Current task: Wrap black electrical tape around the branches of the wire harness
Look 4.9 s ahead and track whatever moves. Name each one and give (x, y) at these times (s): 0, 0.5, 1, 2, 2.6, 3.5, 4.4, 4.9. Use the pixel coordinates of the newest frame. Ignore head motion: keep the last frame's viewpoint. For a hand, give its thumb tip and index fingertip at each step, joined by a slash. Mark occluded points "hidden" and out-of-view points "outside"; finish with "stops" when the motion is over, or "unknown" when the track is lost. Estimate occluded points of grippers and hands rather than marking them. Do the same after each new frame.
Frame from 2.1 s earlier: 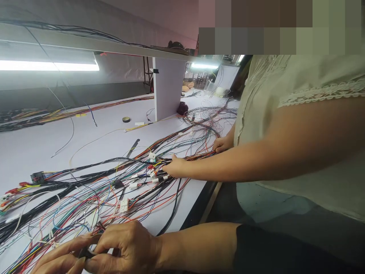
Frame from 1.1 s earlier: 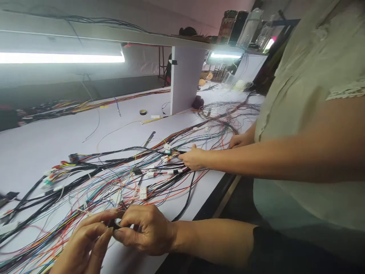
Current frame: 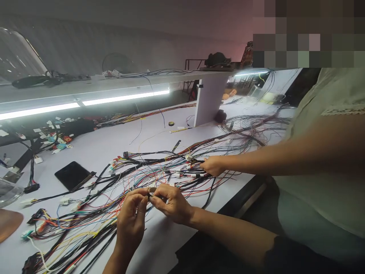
black electrical tape roll: (151, 193) (152, 191) (153, 187) (155, 150) (149, 142) (137, 142) (132, 142) (130, 146)
wire harness branch with black connector: (154, 153) (154, 153) (154, 153) (142, 153) (142, 151) (130, 151) stops
left hand: (144, 201)/(145, 201) (145, 199)/(145, 203) (144, 196)/(146, 196) (133, 148)/(134, 149) (139, 148)/(134, 158) (122, 147)/(123, 150) (131, 150)/(126, 151) (126, 148)/(124, 151)
right hand: (150, 201)/(154, 205) (151, 199)/(153, 198) (155, 191)/(154, 194) (152, 153)/(155, 155) (147, 145)/(149, 147) (134, 147)/(140, 146) (131, 148)/(135, 147) (130, 147)/(133, 147)

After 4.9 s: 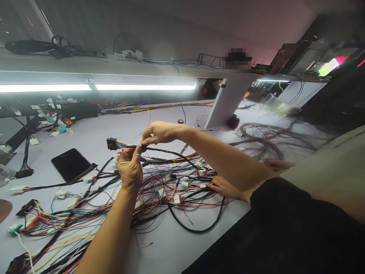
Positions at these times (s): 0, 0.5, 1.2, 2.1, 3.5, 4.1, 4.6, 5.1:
black electrical tape roll: (144, 145) (147, 145) (144, 151) (152, 158) (144, 159) (155, 166) (161, 161) hidden
wire harness branch with black connector: (139, 148) (143, 148) (144, 144) (144, 151) (147, 152) (146, 159) (149, 160) (145, 162)
left hand: (140, 147)/(136, 149) (141, 148)/(134, 150) (143, 144)/(134, 146) (140, 150)/(132, 150) (142, 149)/(132, 151) (145, 153)/(142, 153) (145, 157)/(144, 158) (146, 159)/(145, 156)
right hand: (144, 145)/(146, 146) (145, 149)/(146, 150) (140, 165)/(141, 154) (158, 156)/(152, 163) (134, 171)/(136, 164) (152, 170)/(152, 175) (163, 155)/(160, 163) unknown

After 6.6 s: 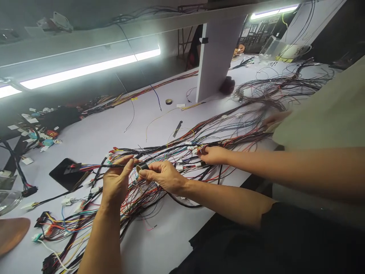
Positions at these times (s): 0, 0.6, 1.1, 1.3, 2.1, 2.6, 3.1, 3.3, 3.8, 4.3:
black electrical tape roll: (141, 170) (143, 157) (139, 158) (138, 160) (143, 174) (145, 166) (147, 158) (142, 156) (145, 157) (139, 162)
left hand: (130, 161)/(130, 156) (134, 165)/(130, 159) (134, 163)/(127, 160) (132, 162)/(126, 160) (131, 164)/(126, 163) (132, 164)/(128, 163) (134, 166)/(130, 165) (131, 166)/(127, 165) (131, 164)/(126, 162) (129, 163)/(123, 162)
right hand: (141, 172)/(141, 181) (145, 146)/(143, 156) (146, 168)/(142, 168) (141, 180)/(137, 167) (141, 182)/(153, 191) unknown

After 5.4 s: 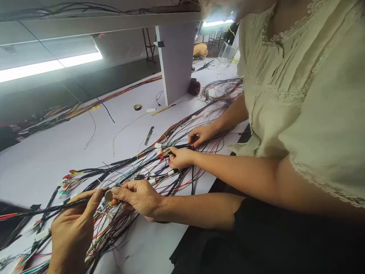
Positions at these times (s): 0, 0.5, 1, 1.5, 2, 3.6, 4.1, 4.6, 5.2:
black electrical tape roll: (111, 196) (105, 186) (108, 183) (106, 187) (103, 207) (107, 199) (118, 195) (115, 178) (111, 182)
right hand: (108, 190)/(117, 202) (108, 175)/(110, 181) (122, 175)/(119, 183) (91, 215)/(96, 207) (96, 213)/(112, 222) (102, 211)/(109, 211) (118, 187)/(122, 200) (129, 170)/(124, 175) (114, 200)/(118, 185)

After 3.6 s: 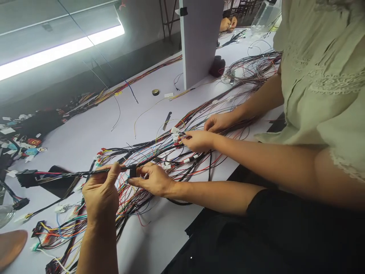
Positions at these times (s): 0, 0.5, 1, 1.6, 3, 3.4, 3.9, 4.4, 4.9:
black electrical tape roll: (133, 172) (143, 169) (139, 155) (136, 158) (137, 173) (138, 174) (140, 171) (140, 169) (141, 167)
wire harness branch with black connector: (111, 169) (112, 167) (112, 169) (112, 170) (117, 168) (114, 171) (118, 171) (125, 172) (121, 169)
left hand: (118, 164)/(115, 165) (119, 164)/(115, 165) (119, 162)/(116, 165) (115, 162)/(113, 167) (130, 166)/(131, 165) (132, 167)/(132, 165) (133, 166)/(129, 164) (135, 167)/(129, 164) (134, 162)/(128, 159)
right hand: (129, 181)/(134, 182) (142, 162)/(146, 173) (151, 149)/(147, 153) (138, 173)/(141, 161) (137, 179)/(142, 185) (137, 172)/(138, 181) (136, 172)/(138, 181) (136, 169)/(140, 178) (139, 170)/(144, 176)

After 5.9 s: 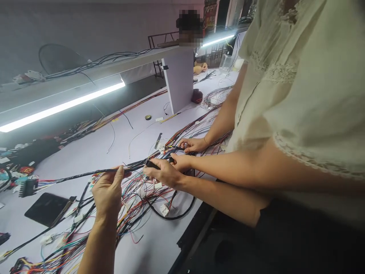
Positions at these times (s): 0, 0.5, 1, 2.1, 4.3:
black electrical tape roll: (149, 165) (131, 163) (133, 162) (152, 164) (158, 144)
wire harness branch with black connector: (108, 170) (102, 172) (105, 171) (127, 159) (127, 159)
left hand: (124, 167)/(122, 167) (123, 168)/(122, 168) (128, 170)/(125, 168) (115, 177)/(123, 182) unknown
right hand: (142, 170)/(143, 172) (122, 171)/(132, 171) (125, 167)/(132, 172) (147, 167)/(148, 169) (137, 206)/(129, 202)

